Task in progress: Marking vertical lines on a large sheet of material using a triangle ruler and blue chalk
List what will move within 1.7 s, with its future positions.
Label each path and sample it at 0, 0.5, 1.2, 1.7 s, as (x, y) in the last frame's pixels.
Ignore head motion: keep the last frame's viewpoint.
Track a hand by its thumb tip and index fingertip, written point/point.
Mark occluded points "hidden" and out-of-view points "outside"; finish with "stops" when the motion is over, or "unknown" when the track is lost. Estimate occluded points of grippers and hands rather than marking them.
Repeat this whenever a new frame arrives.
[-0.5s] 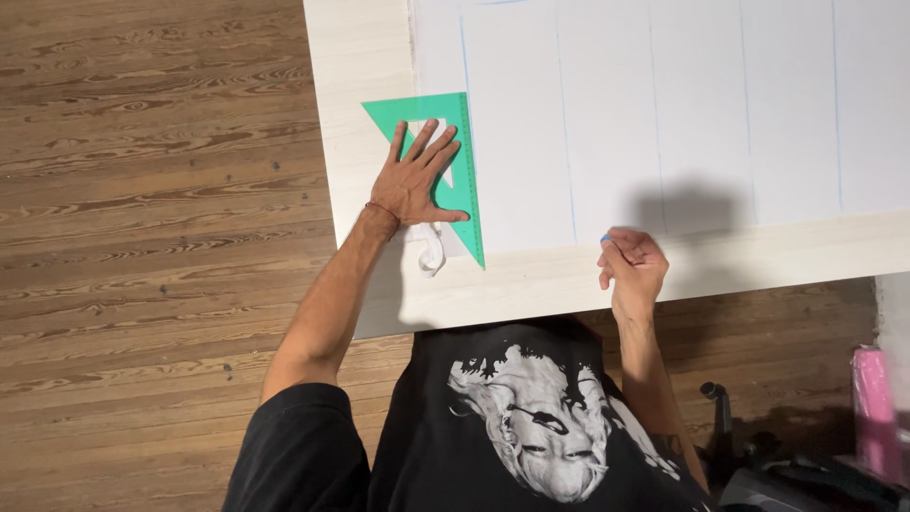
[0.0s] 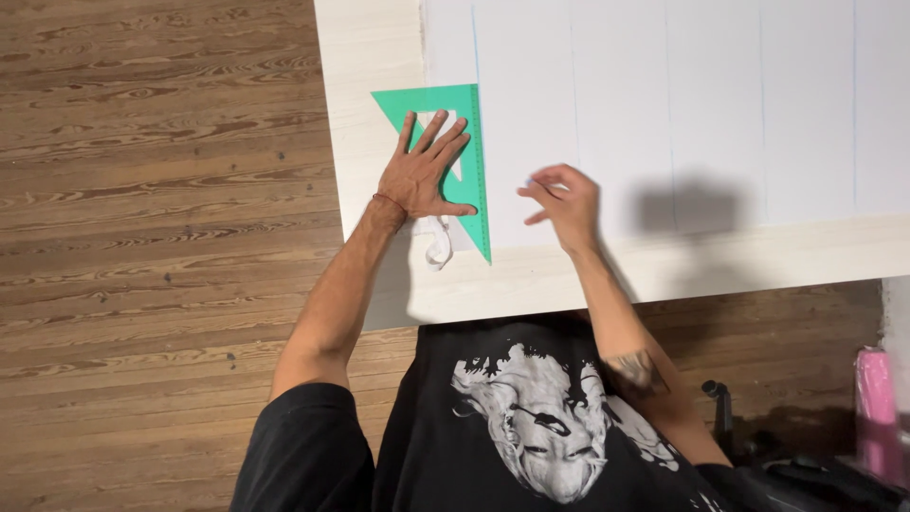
green triangle ruler: (451, 146) (447, 146) (438, 138) (425, 116)
small blue chalk: (529, 183) (486, 166) (577, 222) (637, 272)
left hand: (480, 213)/(469, 135) (480, 213)/(468, 134) (469, 204)/(453, 134) (416, 132)/(344, 83)
right hand: (528, 182)/(533, 174) (484, 171)/(487, 168) (573, 223)/(582, 216) (636, 274)/(641, 272)

